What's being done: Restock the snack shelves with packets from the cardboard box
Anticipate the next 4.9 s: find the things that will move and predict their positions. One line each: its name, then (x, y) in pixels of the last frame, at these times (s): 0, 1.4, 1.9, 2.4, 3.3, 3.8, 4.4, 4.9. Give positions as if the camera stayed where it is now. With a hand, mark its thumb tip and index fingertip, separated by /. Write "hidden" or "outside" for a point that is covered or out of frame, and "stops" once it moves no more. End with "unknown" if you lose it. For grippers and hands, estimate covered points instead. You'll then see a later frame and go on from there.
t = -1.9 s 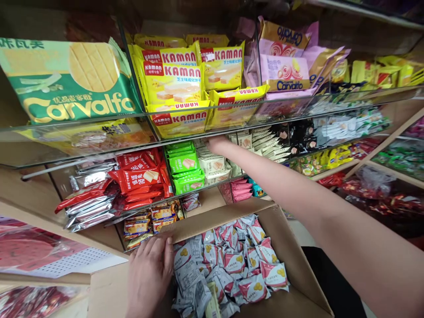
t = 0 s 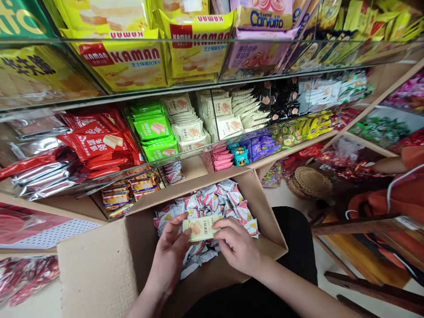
cream cake packet: (202, 228) hidden hidden hidden (178, 108) stops
white and pink snack packet: hidden hidden hidden hidden (214, 208) (204, 228) (201, 228) (195, 220)
left hand: (190, 227)/(187, 216) (139, 205)/(141, 205) (140, 204)/(142, 206) (139, 205)/(140, 209) (169, 222)/(169, 209) (191, 217)/(193, 226) (196, 225)/(191, 204) (195, 226)/(186, 204)
right hand: (221, 237)/(214, 240) (167, 95)/(162, 98) (176, 117)/(170, 107) unknown

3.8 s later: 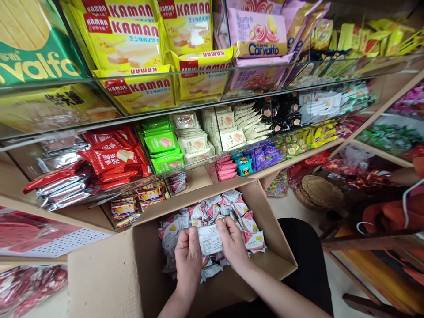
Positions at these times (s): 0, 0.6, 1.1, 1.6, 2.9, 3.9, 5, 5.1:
white and pink snack packet: (209, 239) (206, 240) (200, 231) (184, 219) hidden hidden hidden hidden
white and pink snack packet: hidden hidden hidden hidden hidden (211, 238) (199, 236) (201, 201)
left hand: (196, 228)/(198, 237) (202, 237)/(196, 214) (201, 237)/(192, 215) (166, 231)/(166, 217) (146, 215)/(148, 218) (194, 240)/(192, 225) (176, 232)/(185, 223) (163, 222)/(167, 211)
right hand: (219, 221)/(223, 233) (219, 246)/(218, 236) (207, 240)/(209, 218) (194, 220)/(185, 210) unknown

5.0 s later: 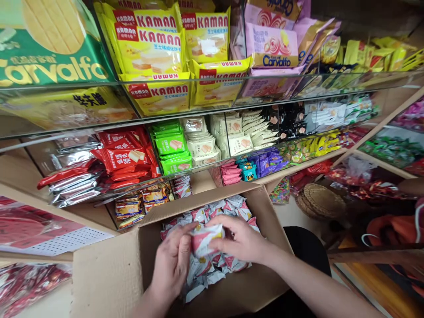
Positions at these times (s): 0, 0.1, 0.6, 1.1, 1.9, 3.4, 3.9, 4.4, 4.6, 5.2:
white and pink snack packet: (207, 239) (209, 203) (185, 191) (182, 195) (180, 195) (181, 190) hidden hidden hidden hidden
white and pink snack packet: hidden hidden hidden hidden hidden hidden hidden (214, 215) (214, 241) (220, 241)
left hand: (185, 233)/(192, 225) (172, 223)/(175, 212) (161, 214)/(158, 223) (160, 215)/(161, 218) (158, 215)/(159, 220) (158, 215)/(159, 219) (159, 213)/(158, 218) (172, 229)/(177, 214) (207, 230)/(209, 232) (204, 230)/(206, 244)
right hand: (212, 239)/(208, 224) (214, 211)/(209, 202) (192, 193)/(189, 188) (185, 199)/(184, 195) (185, 195)/(185, 198) (187, 196)/(191, 191) (208, 232)/(206, 231) (220, 216)/(215, 212) (217, 241)/(213, 235) (234, 217)/(237, 233)

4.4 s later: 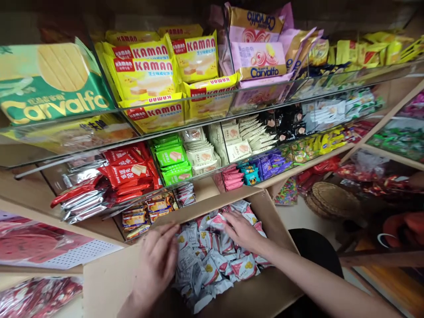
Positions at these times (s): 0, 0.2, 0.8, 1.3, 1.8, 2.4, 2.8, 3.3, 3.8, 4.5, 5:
white and pink snack packet: (219, 222) (218, 250) (225, 249) (223, 223) (197, 193) (189, 202) (188, 201) (190, 201) (189, 201) hidden hidden
left hand: (177, 239)/(181, 224) (211, 239)/(214, 241) (208, 239)/(211, 252) (190, 236)/(194, 225) (181, 227)/(190, 215) (177, 228)/(188, 212) (176, 228)/(189, 213) (177, 227)/(189, 212) (177, 227)/(188, 212) (180, 227)/(188, 212) (185, 222)/(188, 208)
right hand: (225, 223)/(220, 218) (221, 249)/(217, 243) (238, 224)/(242, 240) (226, 229)/(219, 221) (202, 194)/(199, 191) (194, 209)/(193, 203) (192, 203)/(190, 199) (191, 207)/(191, 196) (187, 205)/(194, 201) unknown

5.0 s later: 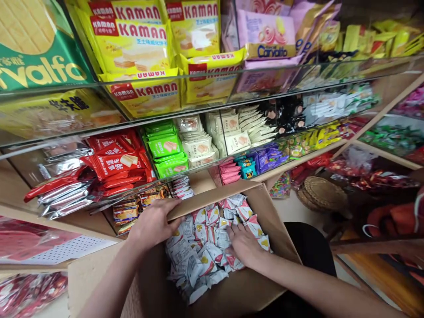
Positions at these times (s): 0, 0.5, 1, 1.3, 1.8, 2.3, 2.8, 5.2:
white and pink snack packet: hidden (217, 251) (221, 247) (221, 233) (216, 252) (215, 251) (219, 233) hidden
left hand: (180, 217)/(183, 203) (209, 239)/(207, 233) (207, 233)/(212, 245) (207, 228)/(219, 230) (206, 228)/(222, 225) (217, 237)/(214, 226) (196, 227)/(206, 222) (163, 211)/(162, 220)
right hand: (227, 250)/(225, 235) (222, 258)/(221, 241) (233, 225)/(231, 238) (229, 240)/(227, 244) (226, 241)/(227, 232) (217, 261)/(217, 243) (223, 237)/(222, 227) (194, 182)/(199, 181)

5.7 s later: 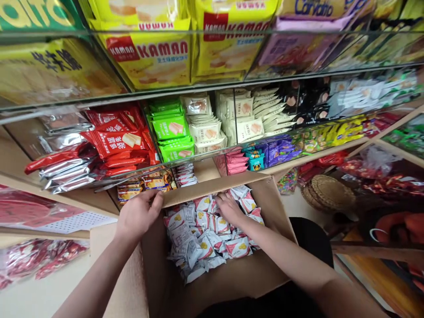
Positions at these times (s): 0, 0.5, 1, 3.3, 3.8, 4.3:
white and pink snack packet: (215, 205) (215, 231) (219, 235) hidden hidden hidden
left hand: (161, 194)/(160, 195) (211, 227)/(213, 230) (202, 221)/(213, 221) (160, 198)/(162, 204) stops
right hand: (217, 209)/(214, 201) (217, 228)/(218, 224) (233, 214)/(232, 227) unknown

